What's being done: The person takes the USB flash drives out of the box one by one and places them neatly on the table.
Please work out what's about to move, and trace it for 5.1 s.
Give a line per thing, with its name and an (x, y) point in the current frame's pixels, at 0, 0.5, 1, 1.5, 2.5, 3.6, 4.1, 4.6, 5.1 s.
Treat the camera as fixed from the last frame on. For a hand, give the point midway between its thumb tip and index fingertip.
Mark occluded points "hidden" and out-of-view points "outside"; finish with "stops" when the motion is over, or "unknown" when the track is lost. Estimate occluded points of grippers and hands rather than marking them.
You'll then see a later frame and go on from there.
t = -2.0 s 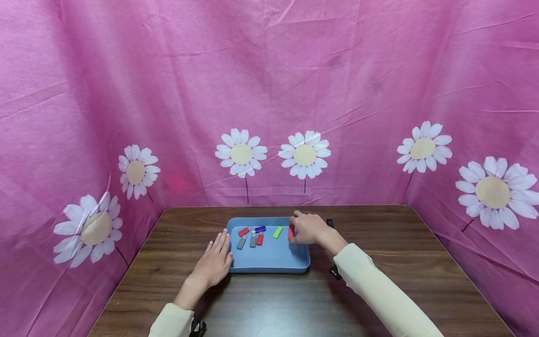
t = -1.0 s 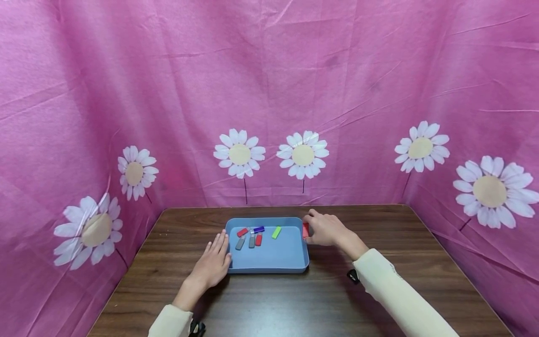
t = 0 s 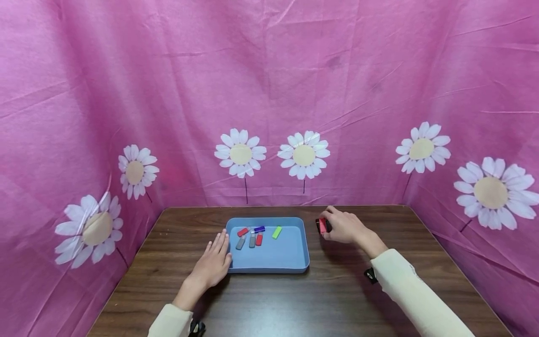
red USB flash drive: (323, 227) (333, 225) (339, 223) stops
right hand: (328, 229) (339, 227) (346, 224) (349, 225) (348, 227) (349, 226) (334, 222) (311, 223) (295, 225)

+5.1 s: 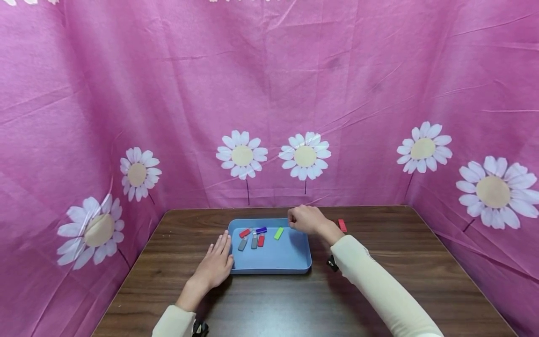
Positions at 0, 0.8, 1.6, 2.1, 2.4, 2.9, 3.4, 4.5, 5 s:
lime green USB flash drive: (279, 233) (279, 233) (277, 238) (275, 236) (275, 234) (278, 232) (284, 231) (300, 228) (309, 227)
right hand: (297, 226) (286, 230) (282, 236) (283, 240) (281, 236) (281, 235) (288, 234) (304, 232) (314, 230)

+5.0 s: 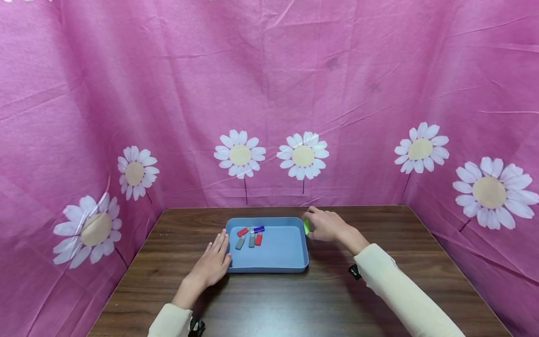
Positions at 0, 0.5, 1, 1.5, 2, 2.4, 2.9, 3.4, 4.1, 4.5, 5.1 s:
lime green USB flash drive: (307, 227) (316, 225) (329, 224) (340, 223) (351, 224) stops
right hand: (311, 229) (321, 227) (334, 225) (347, 225) (358, 227) (361, 227) (360, 227) (357, 228) (358, 226) (353, 226) (324, 224)

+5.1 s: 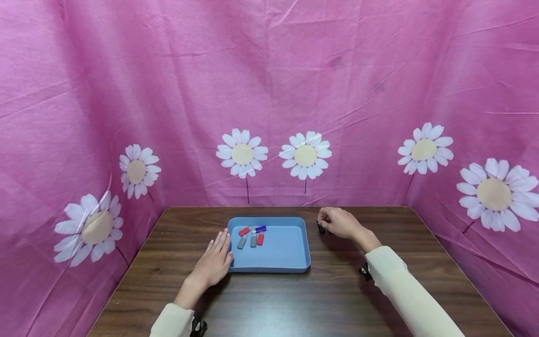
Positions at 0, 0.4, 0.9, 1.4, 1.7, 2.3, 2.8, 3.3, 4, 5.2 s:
gray USB flash drive: (242, 242) (242, 242) (242, 242) (242, 242) (242, 242) (242, 242) (242, 242) (241, 243) (244, 239) (251, 234)
right hand: (327, 224) (304, 228) (285, 231) (273, 232) (265, 231) (254, 233) (247, 238) (242, 241) (246, 241) (252, 239)

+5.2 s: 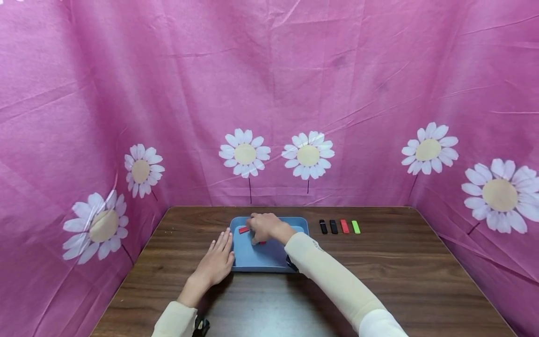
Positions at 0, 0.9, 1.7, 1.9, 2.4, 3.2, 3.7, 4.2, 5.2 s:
gray USB flash drive: (253, 234) (272, 232) (296, 233) (302, 234) (318, 239) (331, 246) (328, 255) stops
right hand: (254, 239) (273, 238) (299, 237) (305, 238) (322, 241) (335, 249) (332, 259) (330, 260) (330, 251)

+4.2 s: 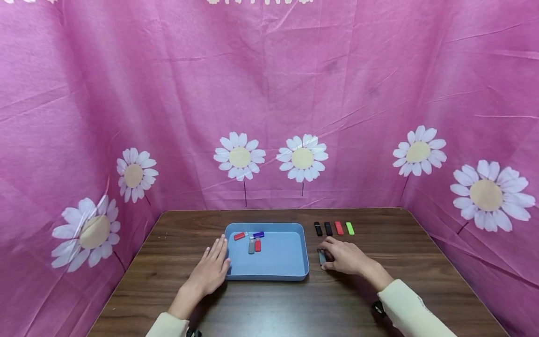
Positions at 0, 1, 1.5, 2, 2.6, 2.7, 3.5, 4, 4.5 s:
right hand: (326, 261) (326, 253) (312, 247) (295, 242) (274, 239) (271, 239) (245, 239) (242, 246) (248, 249)

